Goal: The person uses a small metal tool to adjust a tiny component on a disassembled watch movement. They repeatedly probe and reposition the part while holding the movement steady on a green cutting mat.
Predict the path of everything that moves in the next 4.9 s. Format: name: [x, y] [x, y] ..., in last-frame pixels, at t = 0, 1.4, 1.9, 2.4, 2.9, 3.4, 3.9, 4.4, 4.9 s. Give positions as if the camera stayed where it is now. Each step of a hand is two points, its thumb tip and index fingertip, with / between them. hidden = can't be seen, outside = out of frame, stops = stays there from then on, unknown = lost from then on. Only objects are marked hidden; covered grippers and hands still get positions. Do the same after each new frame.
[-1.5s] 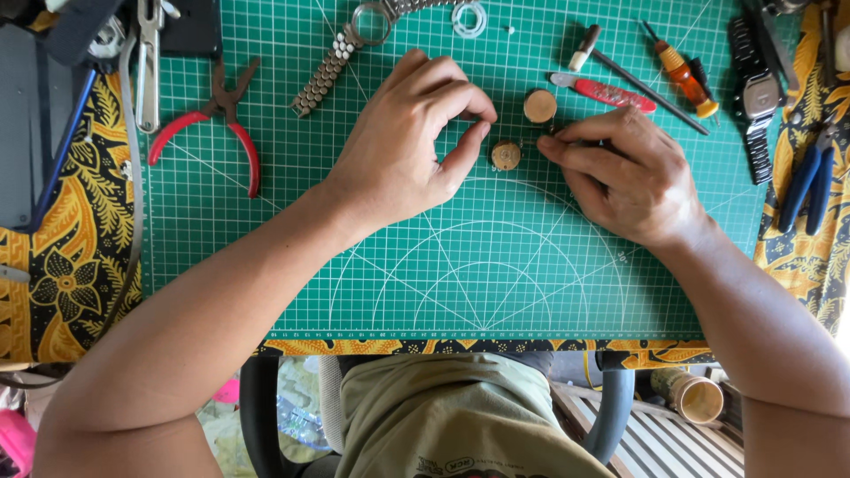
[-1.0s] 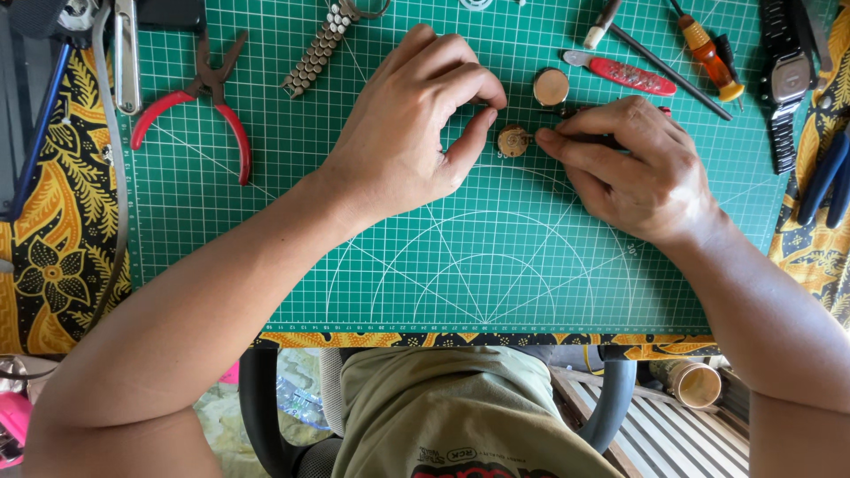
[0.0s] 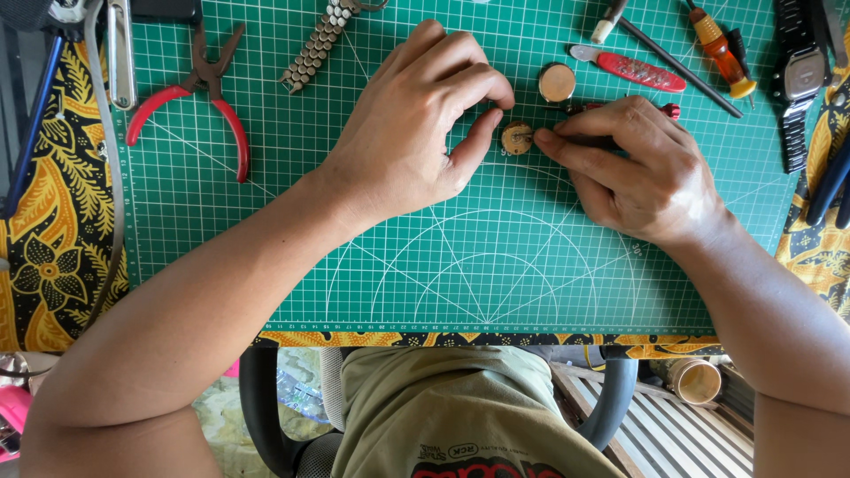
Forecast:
left hand: [501, 111]/[497, 110] [513, 147]/[524, 117] [512, 144]/[527, 115] [509, 145]/[523, 118] stops
right hand: [555, 142]/[544, 145] [557, 140]/[544, 145] [558, 141]/[543, 144] [566, 128]/[550, 134] [569, 128]/[550, 133] [557, 124]/[550, 138] [554, 126]/[551, 139] [553, 125]/[553, 140] [566, 129]/[543, 138]

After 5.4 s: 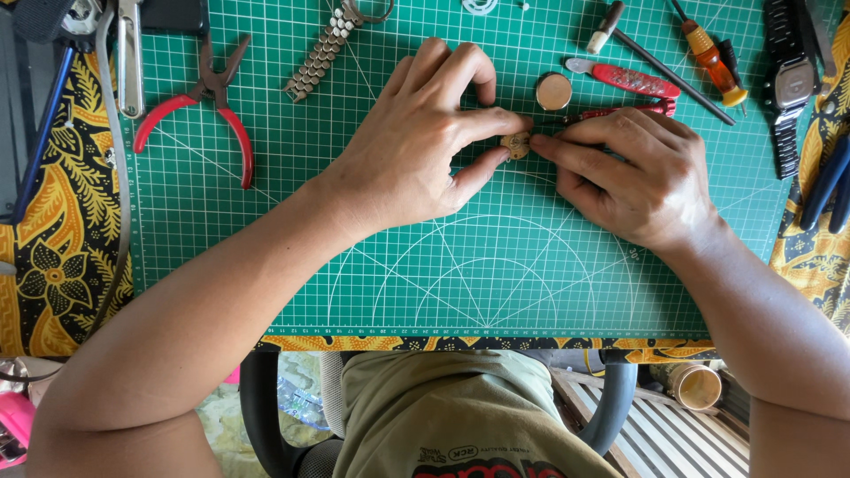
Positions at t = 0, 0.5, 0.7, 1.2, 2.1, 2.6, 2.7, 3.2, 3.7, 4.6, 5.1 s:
left hand: [510, 154]/[515, 125] [509, 152]/[517, 129] [509, 152]/[517, 127] [510, 154]/[515, 128] [510, 151]/[518, 130] [509, 149]/[519, 127] [509, 150]/[520, 126] [513, 150]/[509, 134] [517, 146]/[511, 137] [518, 146]/[508, 138] [518, 146]/[509, 145]

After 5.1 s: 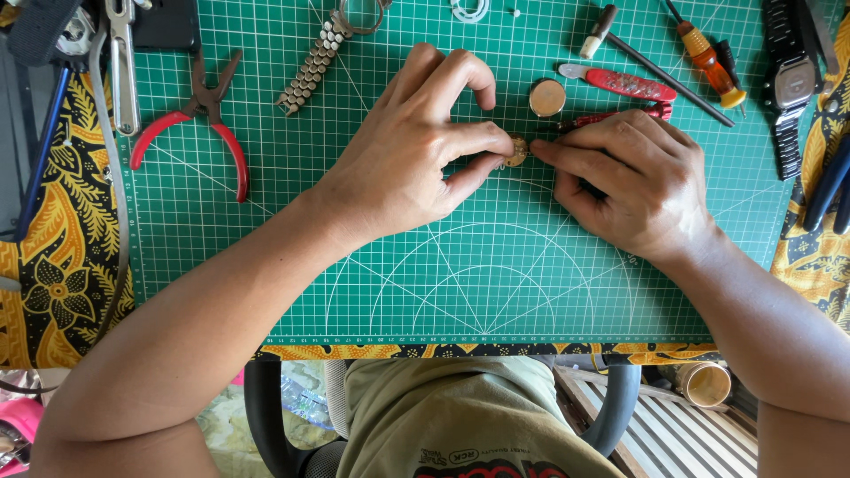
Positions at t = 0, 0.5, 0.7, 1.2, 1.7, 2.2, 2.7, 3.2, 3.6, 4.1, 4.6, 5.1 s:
left hand: [510, 154]/[501, 153] [507, 156]/[503, 145] [505, 158]/[503, 144] [506, 154]/[503, 145] [508, 154]/[505, 142] stops
right hand: [558, 143]/[542, 154] [560, 141]/[541, 152] [559, 142]/[541, 153] [560, 150]/[535, 155] [558, 149]/[534, 154] [558, 144]/[539, 155] [555, 142]/[543, 154] [550, 143]/[543, 156] [558, 142]/[542, 153] [557, 141]/[540, 153] [554, 147]/[536, 155] [549, 161]/[531, 155]

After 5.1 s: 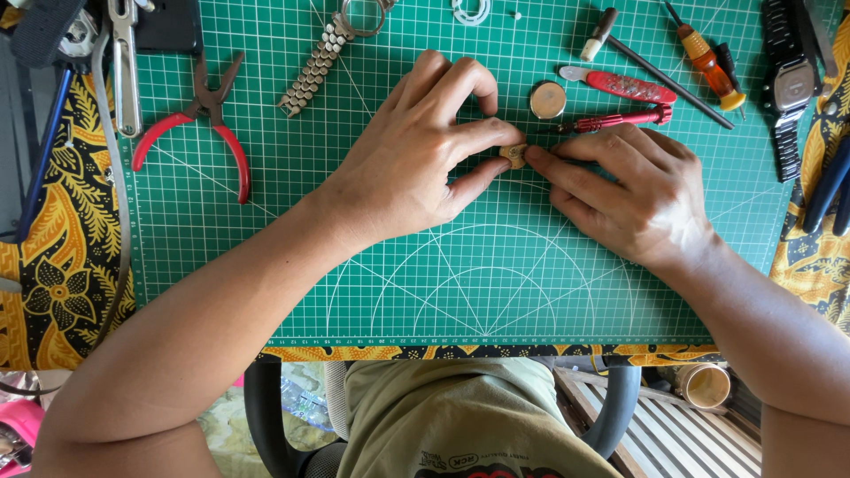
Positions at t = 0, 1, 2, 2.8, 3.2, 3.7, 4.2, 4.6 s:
round gold watch movement: [514, 154] [516, 154] [514, 150] [521, 151] [519, 151] [520, 147] [528, 145] [528, 142]
left hand: [509, 163]/[509, 138] [507, 164]/[509, 137] [508, 164]/[509, 137] [515, 169]/[523, 124] [515, 172]/[515, 137] [519, 168]/[519, 134] [525, 166]/[539, 133] [515, 157]/[540, 122]
right hand: [551, 162]/[532, 156] [574, 156]/[540, 151] [556, 156]/[539, 154] [561, 151]/[562, 139] [564, 150]/[565, 138] [561, 149]/[563, 137] [559, 155]/[558, 146] [556, 159]/[556, 150]

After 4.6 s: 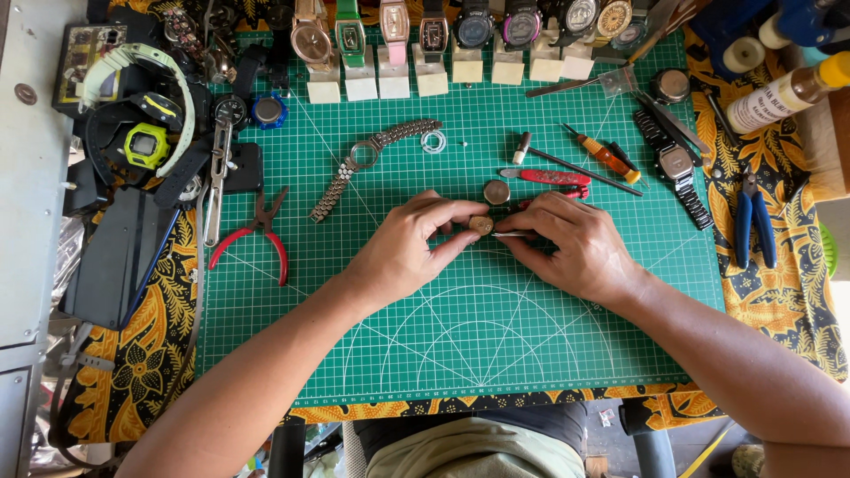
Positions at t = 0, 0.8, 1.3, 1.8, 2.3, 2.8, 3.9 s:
metal tweezers: [525, 235] [527, 236] [527, 237] [527, 240] [528, 245] [529, 246] [560, 201]
right hand: [505, 234]/[502, 228] [510, 235]/[508, 228] [510, 236]/[508, 228] [509, 238]/[509, 227] [508, 239]/[507, 230] [507, 240]/[507, 231] [554, 207]/[539, 191]

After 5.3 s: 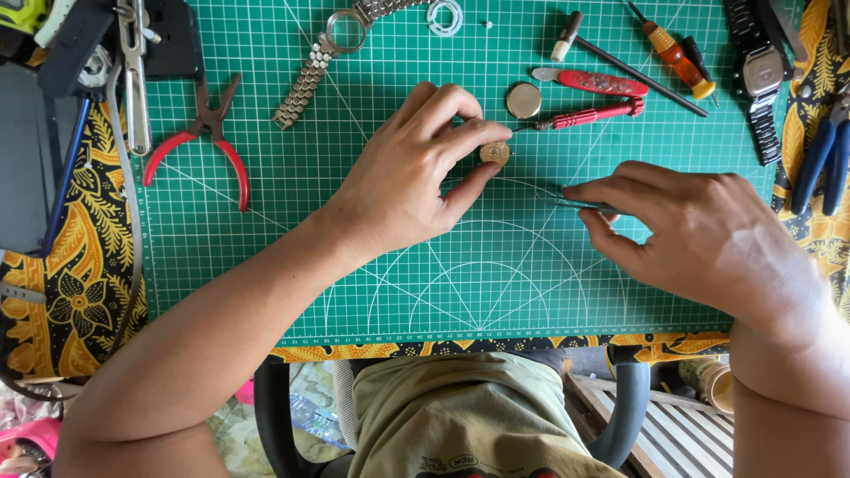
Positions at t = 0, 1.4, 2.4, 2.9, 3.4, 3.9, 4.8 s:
metal tweezers: [594, 206] [606, 176] [591, 161] [588, 165] [589, 158] [582, 167] [557, 184]
left hand: [501, 168]/[504, 138] [513, 238]/[535, 193] [494, 204]/[486, 180] [483, 207]/[489, 180] [494, 180]/[486, 180] [482, 209]/[490, 184] [481, 181]/[477, 170]
right hand: [585, 209]/[573, 195] [596, 175]/[592, 164] [576, 158]/[563, 147] [567, 160]/[555, 152] [568, 158]/[559, 145] [563, 163]/[553, 153] [544, 190]/[534, 172]

